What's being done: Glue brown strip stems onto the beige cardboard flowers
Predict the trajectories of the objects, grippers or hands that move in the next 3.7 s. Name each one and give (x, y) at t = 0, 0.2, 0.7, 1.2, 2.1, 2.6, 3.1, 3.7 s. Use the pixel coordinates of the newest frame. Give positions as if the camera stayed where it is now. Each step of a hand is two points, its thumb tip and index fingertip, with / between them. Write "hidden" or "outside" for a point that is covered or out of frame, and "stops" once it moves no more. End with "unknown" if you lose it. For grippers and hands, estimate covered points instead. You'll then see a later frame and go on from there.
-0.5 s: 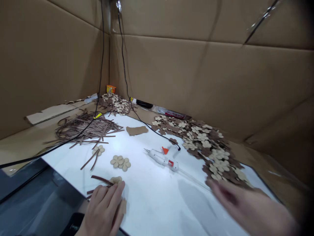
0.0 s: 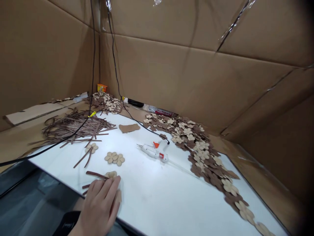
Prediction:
white hot glue gun: (154, 152) (154, 152) (154, 152) (156, 152) (151, 164) stops
beige flowers with brown stems: (110, 176) (110, 175) (106, 169) (103, 170) (108, 169) stops
left hand: (115, 192)/(121, 178) (115, 192)/(121, 177) (111, 189)/(115, 172) (122, 176)/(120, 160) (118, 180)/(123, 161) (119, 177)/(123, 162) (119, 182)/(122, 162) (119, 180)/(122, 162)

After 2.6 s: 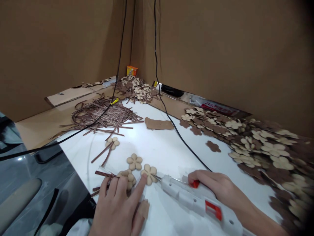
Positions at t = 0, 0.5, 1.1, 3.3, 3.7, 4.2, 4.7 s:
white hot glue gun: (196, 199) (196, 198) (195, 197) (206, 166) (193, 159) (191, 163) (188, 156)
beige flowers with brown stems: (126, 177) (126, 177) (125, 177) (121, 181) (115, 194) (110, 214) (106, 216)
left hand: (139, 197)/(147, 175) (138, 200)/(146, 175) (138, 199)/(146, 175) (136, 205)/(142, 180) (126, 227)/(137, 200) (100, 221)/(113, 217) (91, 208)/(104, 204)
right hand: (200, 186)/(193, 187) (199, 187)/(194, 188) (200, 187)/(194, 188) (211, 170)/(207, 159) (211, 170)/(198, 154) (211, 171)/(195, 153) (201, 203)/(174, 187)

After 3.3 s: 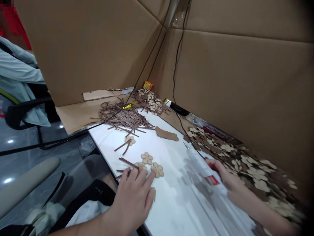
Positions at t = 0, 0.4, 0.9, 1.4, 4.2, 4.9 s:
white hot glue gun: (205, 170) (193, 167) (191, 170) (193, 169) stops
beige flowers with brown stems: (139, 168) (136, 175) (133, 188) (134, 185) hidden hidden
left hand: (150, 188)/(156, 171) (143, 199)/(153, 182) (124, 192)/(137, 188) (122, 179)/(134, 176) (154, 99)/(152, 98) (147, 95)/(146, 94)
right hand: (207, 175)/(205, 167) (207, 179)/(197, 164) (206, 179)/(195, 163) (199, 191)/(181, 177) unknown

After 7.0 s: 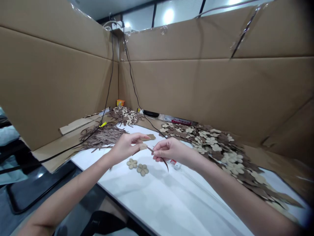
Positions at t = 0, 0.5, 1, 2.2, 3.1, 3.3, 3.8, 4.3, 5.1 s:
thin brown strip: (160, 156) (147, 151) (139, 152) (146, 172) (142, 169) (142, 168) (140, 164) (137, 162) (122, 161)
left hand: (146, 145)/(150, 141) (146, 153)/(146, 155) (139, 151)/(140, 153) (152, 168)/(152, 173) (140, 162)/(147, 167) (140, 161)/(146, 166) (139, 165)/(145, 169) (140, 154)/(139, 162) (130, 156)/(127, 164)
right hand: (151, 154)/(154, 155) (147, 147)/(145, 145) (138, 143)/(137, 145) (147, 159)/(148, 164) (143, 160)/(145, 172) (144, 157)/(143, 164) (141, 153)/(142, 158) (137, 154)/(137, 159) (145, 165)/(150, 160)

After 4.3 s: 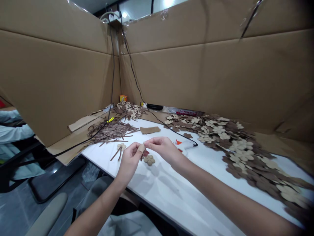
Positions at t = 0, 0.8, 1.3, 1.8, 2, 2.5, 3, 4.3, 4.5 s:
beige cardboard flower: (150, 160) (150, 160) (150, 160) (152, 160) (154, 161) (157, 160) (155, 159) (156, 165) (155, 166)
thin brown strip: (144, 151) (129, 152) (136, 154) (148, 158) (150, 160) (153, 163) stops
left hand: (146, 144)/(145, 152) (136, 147)/(134, 154) (134, 154)/(133, 159) (143, 156)/(147, 162) (144, 160)/(149, 166) (154, 161)/(155, 168) (150, 162)/(149, 169) (148, 162)/(147, 168) (148, 161)/(148, 166)
right hand: (143, 143)/(144, 149) (151, 155)/(156, 150) (165, 162)/(152, 153) (156, 166)/(150, 161) (161, 169)/(151, 160) (155, 160)/(156, 165) stops

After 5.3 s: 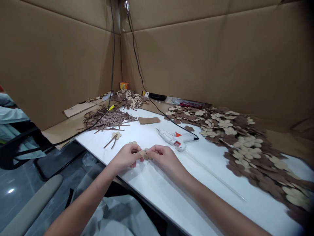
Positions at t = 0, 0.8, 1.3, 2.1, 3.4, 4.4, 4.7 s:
left hand: (146, 153)/(143, 157) (144, 152)/(141, 159) (144, 154)/(142, 157) (144, 154)/(141, 157) (146, 155)/(141, 157) (142, 154)/(137, 161) (138, 156)/(136, 162)
right hand: (149, 152)/(149, 157) (151, 152)/(150, 156) (152, 153)/(151, 156) (162, 157)/(151, 154) (157, 158)/(150, 158) (161, 159)/(148, 154) (164, 156)/(148, 153)

